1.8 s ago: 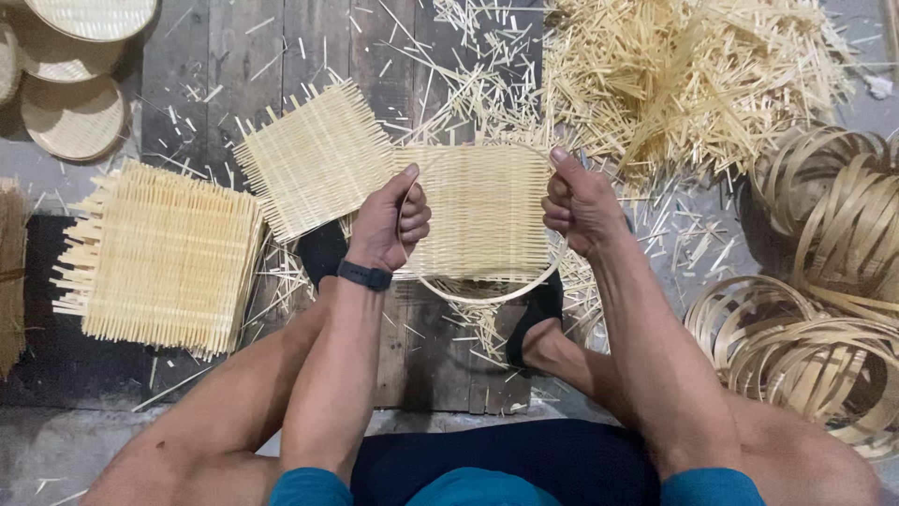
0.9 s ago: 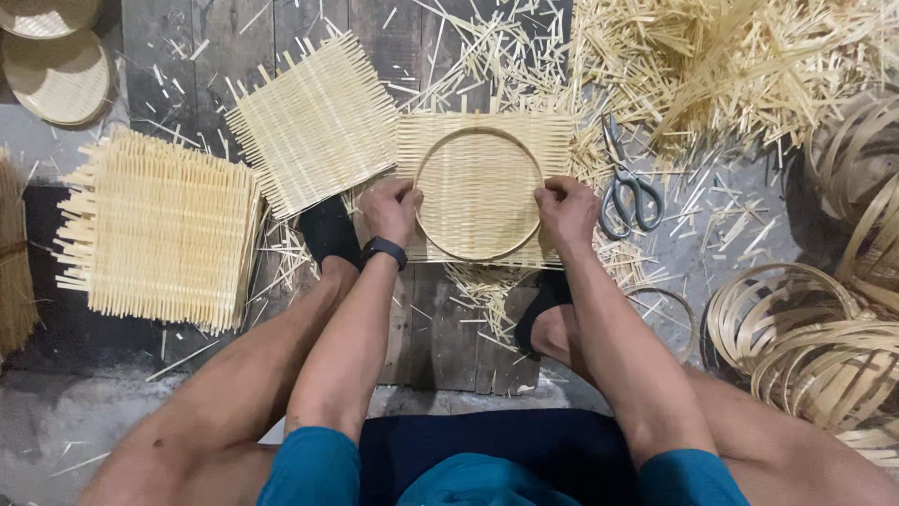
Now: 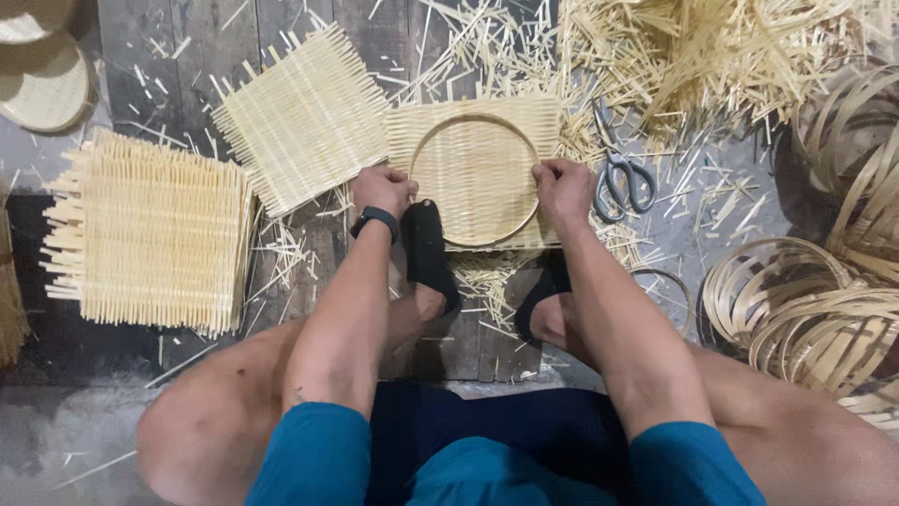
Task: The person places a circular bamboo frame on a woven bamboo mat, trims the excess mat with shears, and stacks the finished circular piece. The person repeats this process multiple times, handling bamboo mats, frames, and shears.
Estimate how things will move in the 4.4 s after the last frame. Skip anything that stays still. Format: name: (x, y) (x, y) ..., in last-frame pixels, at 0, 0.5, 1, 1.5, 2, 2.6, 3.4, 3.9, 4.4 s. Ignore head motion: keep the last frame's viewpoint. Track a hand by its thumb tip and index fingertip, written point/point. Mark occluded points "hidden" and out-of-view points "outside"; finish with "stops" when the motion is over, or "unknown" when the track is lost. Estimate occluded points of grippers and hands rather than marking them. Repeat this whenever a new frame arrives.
woven bamboo mat: (475, 176) (475, 176) (476, 165) (476, 167) (478, 165) (464, 175) (463, 191) (474, 182) (464, 184)
left hand: (411, 186)/(406, 181) (411, 189)/(405, 182) (456, 115)/(454, 108) (452, 119)/(448, 108) (452, 120)/(449, 112) (452, 118)/(451, 126) (451, 125)/(442, 143) (416, 127)/(401, 120) (408, 161)/(405, 167)
right hand: (540, 167)/(545, 165) (537, 167)/(541, 164) (436, 246)/(433, 190) (439, 247)/(438, 200) (449, 236)/(441, 200) (471, 124)/(477, 109) (492, 128)/(488, 150) (433, 120)/(440, 124) (410, 127)/(443, 132)

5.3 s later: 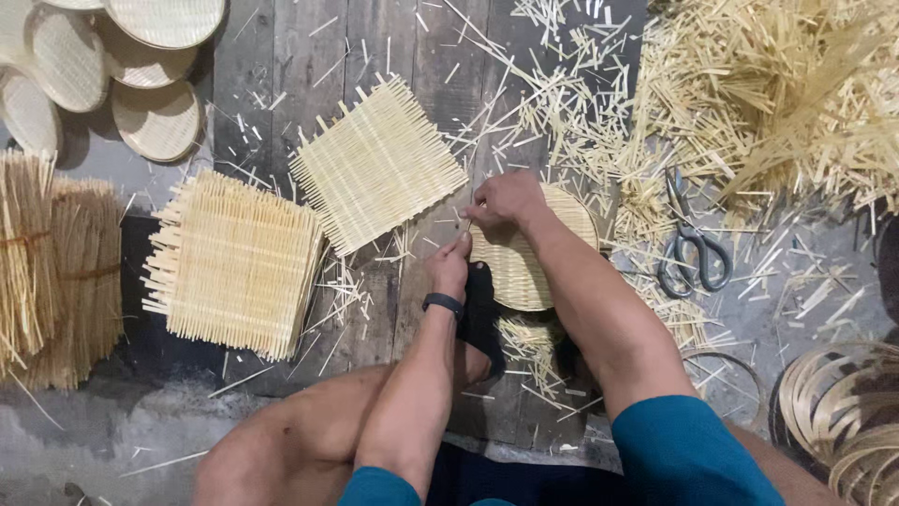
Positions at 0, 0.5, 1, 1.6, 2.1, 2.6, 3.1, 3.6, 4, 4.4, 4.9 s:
round bamboo hoop: (534, 246) (533, 233) (564, 255) (545, 237) (540, 235) (542, 231) (553, 238) (557, 230) (558, 235) (555, 237) (550, 244)
woven bamboo mat: (531, 249) (533, 233) (565, 252) (545, 231) (543, 231) (544, 226) (554, 236) (557, 229) (559, 234) (554, 235) (549, 243)
round wooden mold with block base: hidden hidden (565, 252) (546, 238) (541, 236) (543, 231) (553, 238) (560, 230) (561, 236) (557, 238) (553, 246)
large metal shears: (687, 236) (687, 236) (685, 248) (657, 229) (680, 243) (655, 252) (630, 268) (628, 249) (622, 235) (625, 235) (622, 243)
left hand: (465, 233)/(470, 236) (494, 215)/(483, 194) (523, 313)/(540, 307) (542, 276)/(547, 202) (537, 273)/(557, 204) (554, 271)/(535, 200) (553, 284)/(565, 207) (588, 254)/(570, 206) (579, 265)/(578, 213) (564, 274)/(556, 211) (550, 282)/(559, 210)
right hand: (464, 216)/(483, 207) (730, 222)/(745, 215) (677, 278)/(703, 259) (659, 273)/(680, 253) (648, 269)/(659, 273) (630, 274)/(640, 289) (631, 282)/(650, 283) (640, 261)/(655, 259) (636, 254)/(656, 246) (640, 253)/(654, 241) (638, 253)/(652, 236)

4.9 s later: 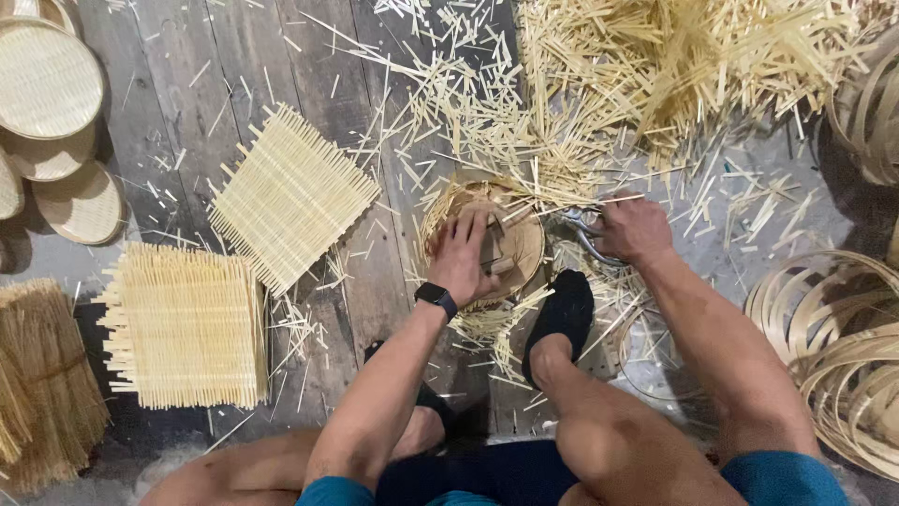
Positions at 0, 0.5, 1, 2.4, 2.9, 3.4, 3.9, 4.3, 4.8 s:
large metal shears: (573, 219) (570, 227) (565, 216) (557, 210) (558, 209) (555, 205) (550, 209) (629, 169) (574, 243)
left hand: (495, 282)/(483, 209) (484, 289)/(493, 215) (469, 278)/(502, 223) (500, 277)/(492, 225) (514, 252)/(457, 217) (510, 275)/(489, 212) (500, 297)/(508, 232) (498, 284)/(505, 226) (499, 230)/(451, 184)
right hand: (591, 227)/(603, 205) (578, 237)/(599, 214) (576, 236)/(599, 212) (572, 229)/(590, 202) (569, 229)/(583, 203) (568, 229)/(579, 193) (565, 228)/(580, 203) (615, 179)/(631, 199) (577, 254)/(598, 237)

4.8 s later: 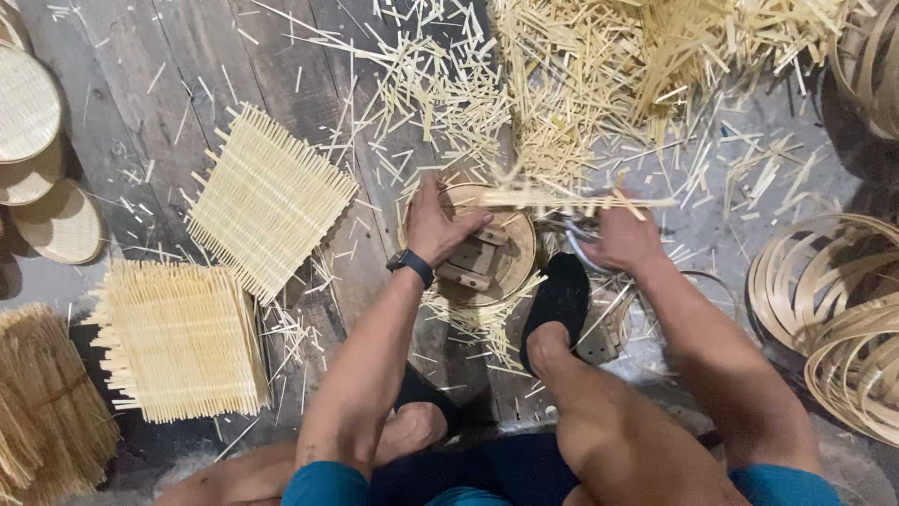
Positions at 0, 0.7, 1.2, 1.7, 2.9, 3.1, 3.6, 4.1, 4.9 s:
round bamboo hoop: (475, 245) (489, 249) (504, 247) (486, 252) (465, 239) (464, 232) (430, 236) (451, 226) outside
woven bamboo mat: (475, 245) (489, 249) (504, 247) (486, 252) (465, 239) (464, 232) (430, 236) (448, 227) outside
round wooden mold with block base: (475, 250) (483, 254) (490, 257) (481, 259) (477, 236) (477, 231) (493, 230) (509, 232) (560, 219)
large metal shears: (565, 225) (652, 150) (634, 164) stops
left hand: (486, 217)/(434, 173) (493, 212)/(446, 167) (498, 210)/(484, 193) (435, 222)/(429, 220) (455, 283)/(462, 278) (463, 280)/(466, 279) (457, 256)/(442, 218) (431, 221)/(432, 204) (408, 176)/(431, 188)
right hand: (571, 234)/(594, 213) (634, 177)/(662, 169) (531, 233)/(538, 234) (534, 255)/(536, 249) (523, 266)/(518, 269) (519, 262)/(517, 265) (489, 246)/(516, 210) (513, 246)/(516, 219) (600, 235)/(572, 215)

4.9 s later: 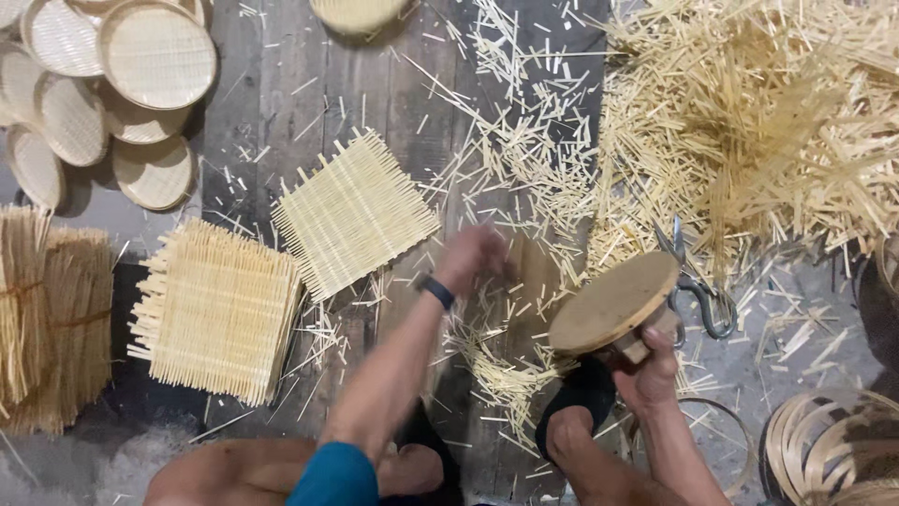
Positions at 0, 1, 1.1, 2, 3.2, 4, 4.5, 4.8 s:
woven bamboo mat: (354, 215) (362, 179) (408, 167) (519, 277) (535, 319) stops
round bamboo hoop: hidden hidden hidden hidden hidden (528, 429) (522, 322) (536, 297)
round wooden mold with block base: (615, 305) (527, 286) (527, 286) hidden hidden hidden hidden hidden
left hand: (487, 225)/(502, 241) (375, 231)/(374, 216) (410, 241)/(409, 226) (466, 285)/(462, 274) (475, 358)/(468, 327) (439, 330)/(433, 366) (430, 285)/(435, 311) (469, 276)/(465, 263)
right hand: (651, 330)/(624, 305) (600, 301)/(595, 298) (618, 294)/(603, 290) (631, 321)/(644, 311) (770, 485)/(772, 477) (656, 391)/(637, 428) (636, 323)/(628, 323) (607, 309)/(619, 297)

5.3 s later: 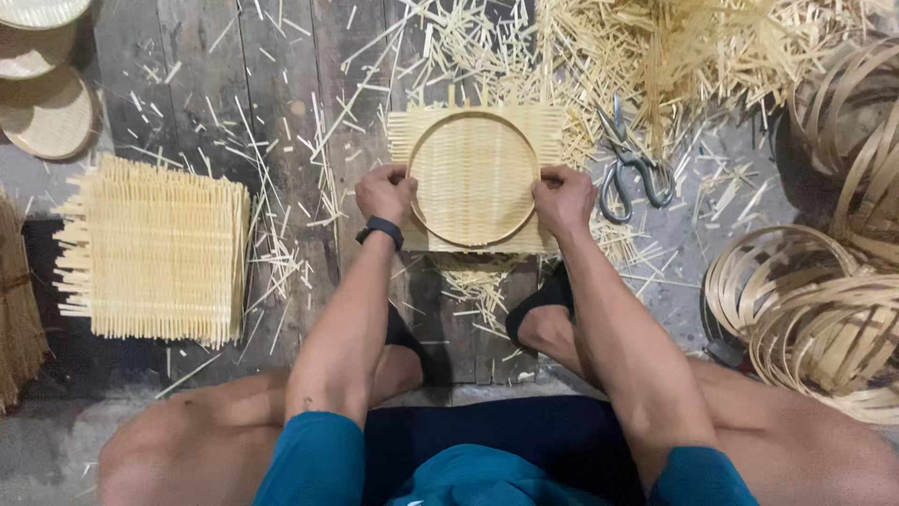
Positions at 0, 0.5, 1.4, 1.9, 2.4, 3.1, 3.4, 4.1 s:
woven bamboo mat: (475, 179) (475, 179) (471, 174) (471, 164) (469, 189) (473, 188) (472, 201) (474, 197)
round bamboo hoop: (473, 179) (474, 187) (474, 189) (473, 178) (469, 191) (472, 188) (474, 202) (471, 196)
left hand: (411, 180)/(405, 168) (410, 194)/(402, 182) (458, 142)/(453, 122) (457, 117)/(456, 117) (458, 123)/(453, 129) (450, 130)/(435, 119) (412, 172)/(405, 168) (467, 162)/(452, 131)
right hand: (537, 182)/(542, 171) (539, 187)/(542, 175) (449, 265)/(443, 194) (452, 210)/(453, 176) (487, 129)/(484, 136) (472, 104)/(452, 132) (419, 142)/(448, 146) (696, 206)/(708, 199)

